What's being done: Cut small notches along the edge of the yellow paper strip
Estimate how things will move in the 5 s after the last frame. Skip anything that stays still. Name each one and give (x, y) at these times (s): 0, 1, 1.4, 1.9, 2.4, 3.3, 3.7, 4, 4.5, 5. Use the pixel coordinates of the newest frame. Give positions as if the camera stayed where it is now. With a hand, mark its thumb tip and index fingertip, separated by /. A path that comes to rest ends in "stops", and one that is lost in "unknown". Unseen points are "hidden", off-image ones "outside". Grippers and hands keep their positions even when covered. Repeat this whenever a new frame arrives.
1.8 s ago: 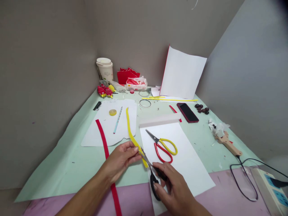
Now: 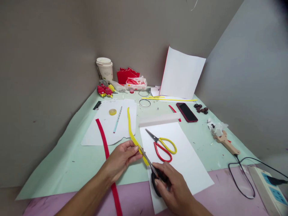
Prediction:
yellow paper strip: (134, 140) (134, 139) (135, 139) (135, 140) (137, 140) (136, 140) (137, 141) (138, 142) stops
black-handled scissors: (151, 167) (152, 167) (152, 167) (152, 167) (152, 167) (152, 167) (152, 167) (163, 157) (163, 154) (164, 160)
left hand: (142, 147)/(142, 146) (141, 147)/(143, 146) (143, 148)/(145, 148) (143, 148)/(144, 148) (144, 148)/(146, 149) (145, 149)/(146, 150) (146, 149)/(145, 150) (145, 149)/(145, 151) (147, 159)/(146, 146) (146, 156)/(146, 150)
right hand: (158, 182)/(152, 167) (158, 181)/(152, 168) (157, 181)/(152, 166) (158, 181)/(152, 167) (157, 181)/(152, 167) (158, 181)/(152, 166) (158, 181)/(151, 167) (164, 166)/(161, 154) (171, 159)/(161, 152) (169, 159)/(156, 156)

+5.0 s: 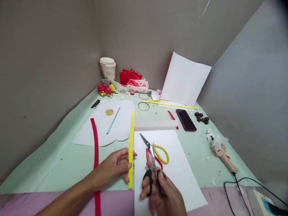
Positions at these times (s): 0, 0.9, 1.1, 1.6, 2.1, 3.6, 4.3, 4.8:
yellow paper strip: (131, 148) (130, 144) (131, 140) (128, 143) (153, 156) (139, 163) (137, 166) (138, 167)
black-handled scissors: (153, 170) (155, 170) (165, 151) (170, 144) (176, 122) (154, 130) (143, 139) (143, 140)
left hand: (135, 164)/(137, 156) (135, 159)/(137, 151) (138, 148)/(140, 146) (143, 147)/(146, 143) (142, 185)/(140, 164) (143, 136)/(143, 133) (131, 132)/(134, 132) (133, 134)/(135, 131)
right hand: (158, 170)/(146, 165) (162, 169)/(152, 168) (158, 166)/(162, 150) (161, 156)/(163, 140) (171, 138)/(166, 124) (146, 137)/(150, 129) (138, 151)/(139, 138) (138, 151)/(139, 139)

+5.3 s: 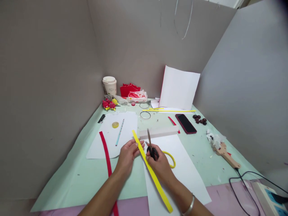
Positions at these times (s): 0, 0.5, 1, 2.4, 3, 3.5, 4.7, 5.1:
yellow paper strip: (151, 170) (152, 174) (148, 172) (151, 172) (158, 176) (157, 176) (154, 176) (154, 176)
black-handled scissors: (151, 146) (150, 147) (149, 147) (151, 146) (146, 153) stops

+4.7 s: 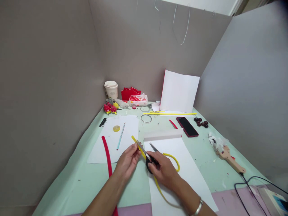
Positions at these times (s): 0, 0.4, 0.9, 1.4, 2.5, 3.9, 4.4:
yellow paper strip: (156, 181) (156, 181) (156, 182) (155, 181) (146, 164) (141, 175) (139, 188)
black-handled scissors: (147, 157) (148, 157) (147, 157) (147, 157) (147, 152) (153, 150) (157, 149)
left hand: (137, 145)/(139, 144) (137, 145)/(139, 144) (137, 145)/(138, 144) (138, 146)/(139, 144) (135, 145)/(138, 143) (137, 142)/(140, 142) (148, 158)/(142, 161)
right hand: (151, 165)/(147, 153) (152, 164)/(147, 154) (151, 166)/(147, 154) (151, 166)/(146, 154) (151, 163)/(147, 151) (154, 154)/(150, 151) (157, 152)/(154, 146)

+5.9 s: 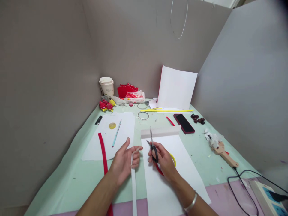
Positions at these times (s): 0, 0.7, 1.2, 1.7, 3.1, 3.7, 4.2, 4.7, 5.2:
yellow paper strip: (134, 180) (136, 179) (133, 180) (151, 175) (151, 181) (151, 182) (154, 185) (151, 182) (150, 181)
black-handled scissors: (153, 146) (153, 146) (155, 141) (146, 153) (142, 159) stops
left hand: (131, 139)/(143, 149) (142, 151)/(142, 149) (145, 156)/(148, 153) (137, 147)/(136, 146) (134, 145)/(134, 144) (133, 145)/(135, 144) (134, 145)/(135, 145) stops
right hand: (152, 149)/(150, 144) (153, 149)/(150, 143) (156, 146)/(151, 141) (146, 159)/(144, 150) (145, 167)/(140, 155) (145, 166)/(140, 155) (146, 166)/(142, 154) stops

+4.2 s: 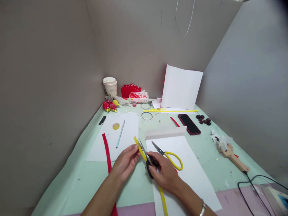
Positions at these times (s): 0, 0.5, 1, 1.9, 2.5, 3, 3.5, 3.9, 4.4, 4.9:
yellow paper strip: (160, 188) (156, 185) (156, 184) (155, 183) (155, 183) (155, 177) (157, 178) (157, 183) (167, 187) (160, 180)
black-handled scissors: (148, 158) (148, 159) (148, 159) (148, 159) (148, 158) (152, 152) (154, 146) (152, 149) stops
left hand: (139, 147)/(140, 146) (139, 147)/(141, 147) (140, 148)/(141, 147) (140, 148)/(141, 147) (141, 147)/(141, 147) (141, 147)/(141, 146) (143, 149)/(141, 147) (146, 151)/(143, 147) (145, 149)/(144, 149) (121, 135)/(118, 131)
right hand: (151, 168)/(147, 155) (151, 169)/(147, 156) (151, 168)/(147, 155) (151, 167)/(146, 155) (151, 167)/(146, 156) (154, 159)/(150, 150) (153, 161)/(154, 144) (151, 164)/(150, 147) (153, 163)/(150, 147) (153, 162)/(150, 148)

